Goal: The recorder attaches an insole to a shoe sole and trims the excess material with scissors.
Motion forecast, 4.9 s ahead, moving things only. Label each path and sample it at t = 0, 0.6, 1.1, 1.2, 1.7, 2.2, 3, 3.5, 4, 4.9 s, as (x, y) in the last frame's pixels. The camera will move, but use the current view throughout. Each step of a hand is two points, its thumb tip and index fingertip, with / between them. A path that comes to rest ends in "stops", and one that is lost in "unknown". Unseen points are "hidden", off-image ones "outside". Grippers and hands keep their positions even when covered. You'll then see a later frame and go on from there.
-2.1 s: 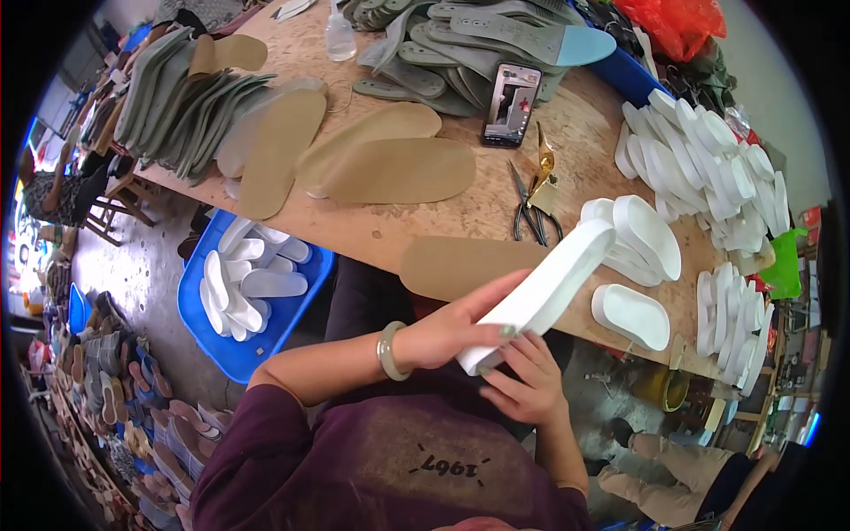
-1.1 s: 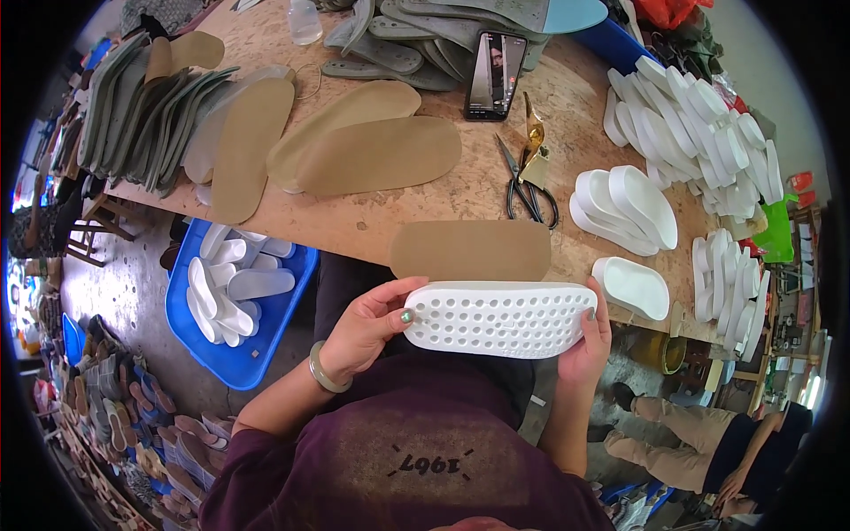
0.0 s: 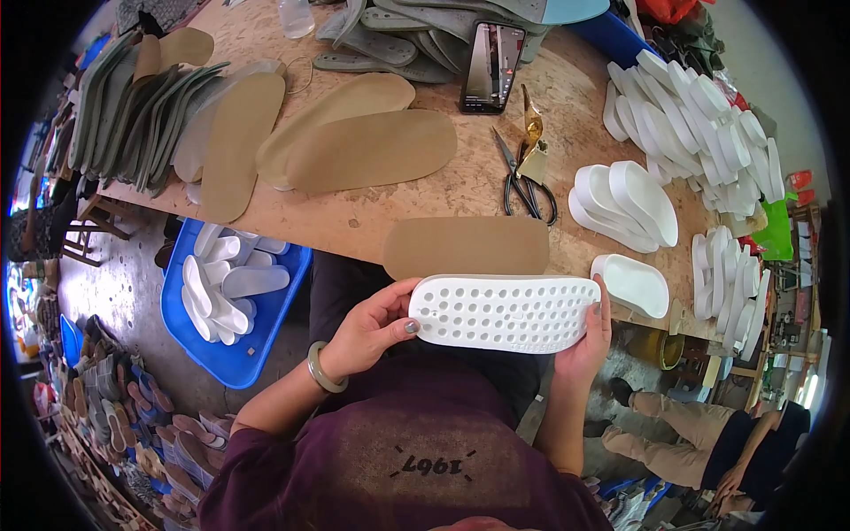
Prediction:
white perforated shoe sole: (505, 313) (546, 294) (538, 272) (525, 271) (493, 267) (489, 267) (475, 254) (475, 255) (481, 256) (488, 246)
tan fabric insole: (466, 247) (461, 248) (434, 249) (414, 249) (388, 252) (383, 252) hidden hidden hidden (492, 291)
left hand: (418, 324)/(426, 283) (399, 294)/(411, 269) (383, 288)/(382, 263) (381, 284)/(377, 259) (383, 287)/(378, 262) (382, 286)/(379, 263) (456, 300)/(482, 232) (451, 291)/(484, 238) (448, 290)/(483, 240) (446, 285)/(475, 229)
right hand: (592, 304)/(595, 277) (618, 283)/(610, 258) (611, 273)/(604, 253) (605, 268)/(599, 247) (575, 255)/(573, 237) (571, 254)/(570, 237) (543, 255)/(547, 236) (547, 255)/(549, 236) (567, 276)/(570, 259) (534, 288)/(552, 267)

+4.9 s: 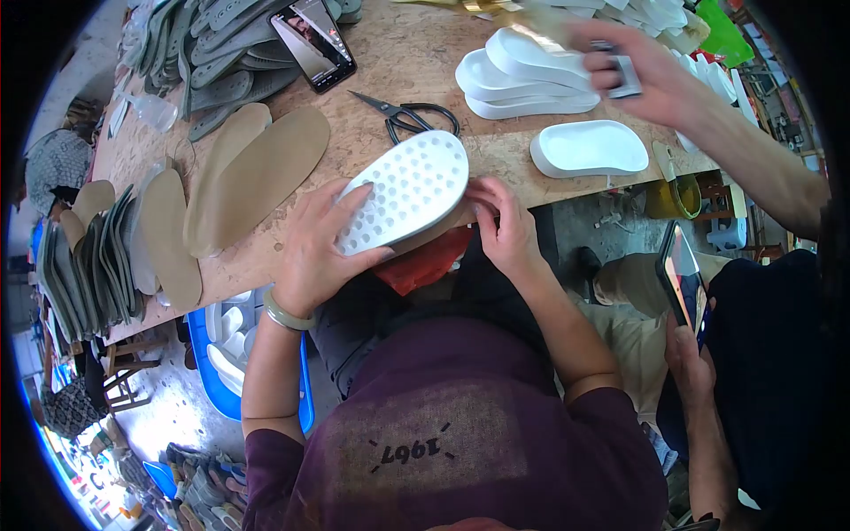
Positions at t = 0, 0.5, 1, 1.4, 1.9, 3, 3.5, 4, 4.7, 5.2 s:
white perforated shoe sole: (396, 196) (396, 204) (398, 209) (398, 207) (399, 206) (396, 207) (398, 206) (407, 211) (417, 222) (416, 234)
black scissors: (409, 117) (409, 117) (409, 117) (409, 117) (398, 119) (393, 97) stops
left hand: (381, 254)/(370, 190) (377, 257)/(376, 200) (377, 259)/(379, 205) (379, 259)/(380, 204) (378, 258)/(379, 203) (376, 259)/(377, 203) (377, 257)/(379, 203) (381, 262)/(383, 216) (387, 264)/(403, 239) (388, 284)/(384, 237)
right hand: (482, 207)/(483, 178) (479, 214)/(473, 202) (481, 214)/(477, 203) (487, 202)/(482, 191) (438, 109)/(436, 100) (450, 159)/(447, 142) (445, 176)/(447, 154) (490, 151)/(484, 126) (545, 183)/(493, 174) (508, 181)/(479, 176)

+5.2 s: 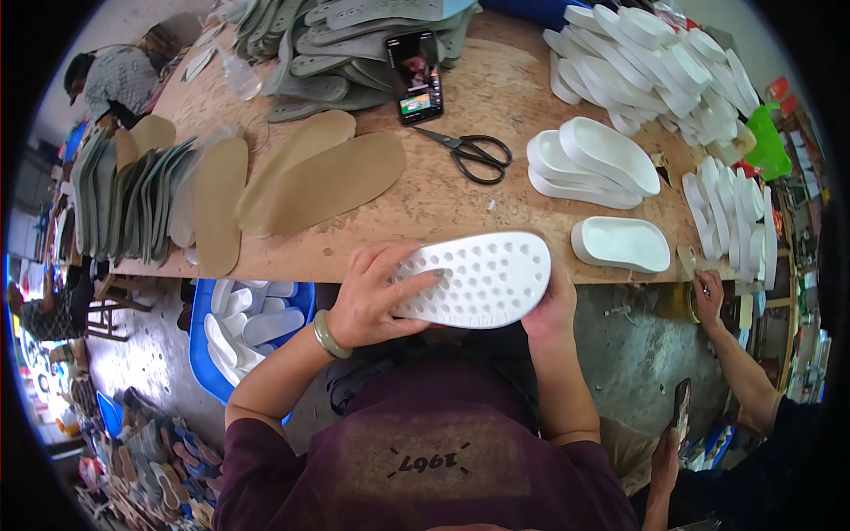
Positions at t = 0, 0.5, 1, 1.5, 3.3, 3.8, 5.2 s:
white perforated shoe sole: (458, 280) (444, 266) (433, 265) (441, 252) (446, 241) (444, 240) (466, 289)
tan fabric insole: hidden hidden hidden hidden hidden (474, 201) (510, 248)
left hand: (419, 316)/(433, 275) (407, 337)/(391, 269) (398, 311)/(413, 269) (406, 295)/(427, 246) (414, 276)/(445, 236) (413, 270)/(443, 250) (441, 320)/(454, 306)
right hand: (548, 255)/(525, 244) (523, 238)/(500, 229) (529, 230)/(505, 219) (518, 245)/(512, 217) (523, 246)/(515, 233) (539, 244)/(538, 219) (530, 260)/(481, 235)

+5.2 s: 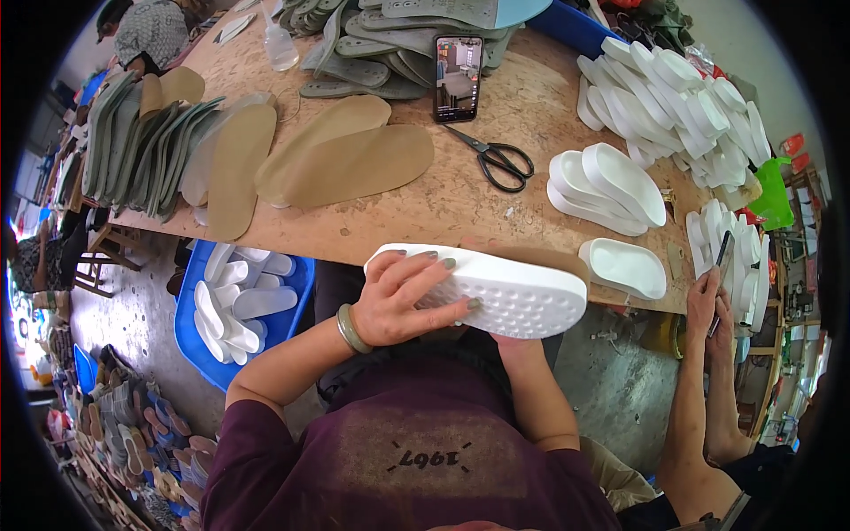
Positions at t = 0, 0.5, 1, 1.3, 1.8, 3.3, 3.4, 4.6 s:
white perforated shoe sole: (478, 289) (445, 251) (411, 213) (392, 191) (387, 189) (417, 194) (417, 193) (411, 215)
tan fabric insole: (525, 256) (433, 214) (428, 217) (434, 218) (431, 217) (457, 232) stops
left hand: (450, 316)/(468, 303) (397, 226)/(442, 225) (382, 221)/(431, 213) (384, 223)/(428, 216) (380, 221)/(423, 211) (404, 226)/(449, 227) (403, 224)/(450, 226) (401, 230)/(449, 231)
right hand: (541, 272)/(498, 241) (543, 267)/(507, 234) (469, 249)/(475, 217) (459, 252)/(473, 214) (471, 241)/(492, 205) (497, 251)/(502, 218) (497, 248)/(500, 218) (483, 260)/(490, 256)

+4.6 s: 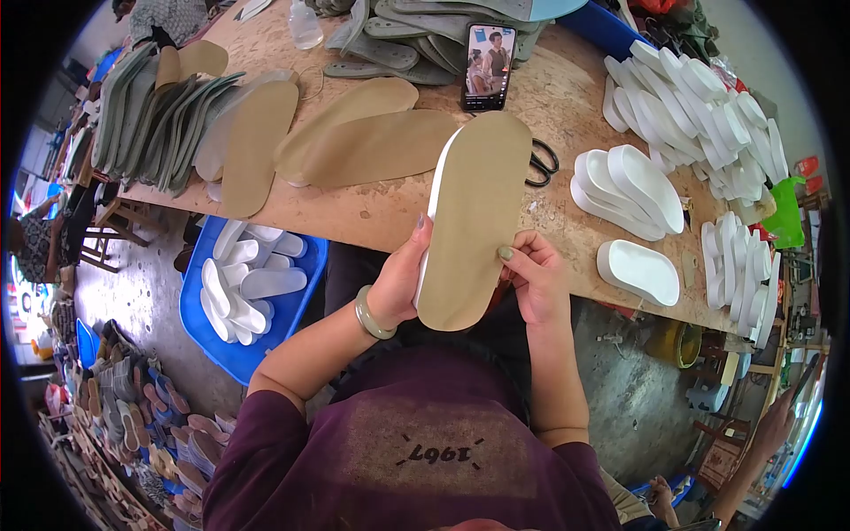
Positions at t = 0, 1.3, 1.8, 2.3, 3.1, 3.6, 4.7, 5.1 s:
tan fabric insole: (473, 220) (481, 237) (479, 236) (468, 242) (468, 242) (468, 242) (467, 224) (472, 222)
tan fabric insole: (376, 146) (376, 146) (376, 146) (420, 151) (349, 110) (347, 115) stops
left hand: (422, 214)/(470, 218) (444, 201)/(478, 222) (448, 199)/(449, 194) (416, 152)/(406, 118) (298, 124)/(303, 109) (294, 129)/(290, 101) (407, 274)/(424, 243) (405, 271)/(422, 245)
right hand: (505, 251)/(511, 246) (556, 257)/(570, 237) (519, 265)/(525, 241) (514, 221)/(516, 191) (401, 74)/(403, 65) (416, 94)/(410, 76) (468, 267)/(474, 225) (434, 289)/(437, 232)

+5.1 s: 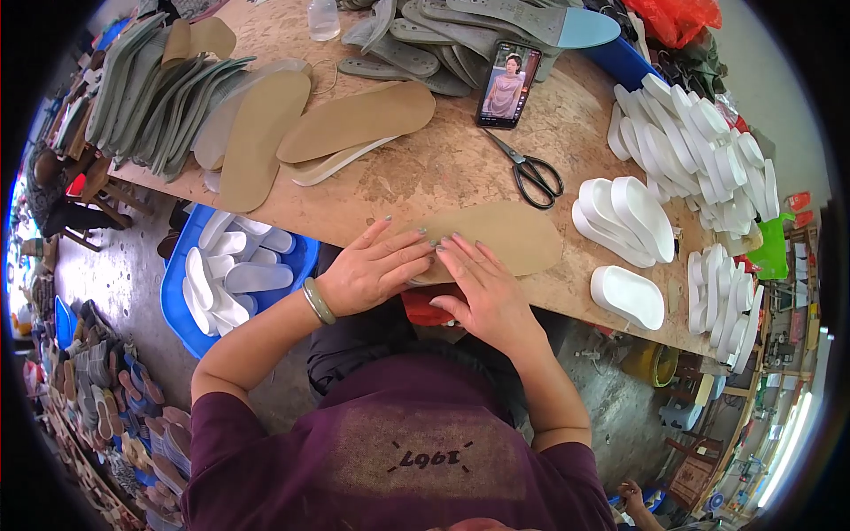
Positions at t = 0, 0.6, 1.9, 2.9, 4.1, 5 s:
right hand: (436, 304)/(444, 248) (440, 303)/(445, 252) (447, 303)/(455, 254) (495, 288)/(522, 239) (428, 314)/(447, 249) (469, 304)/(471, 256)

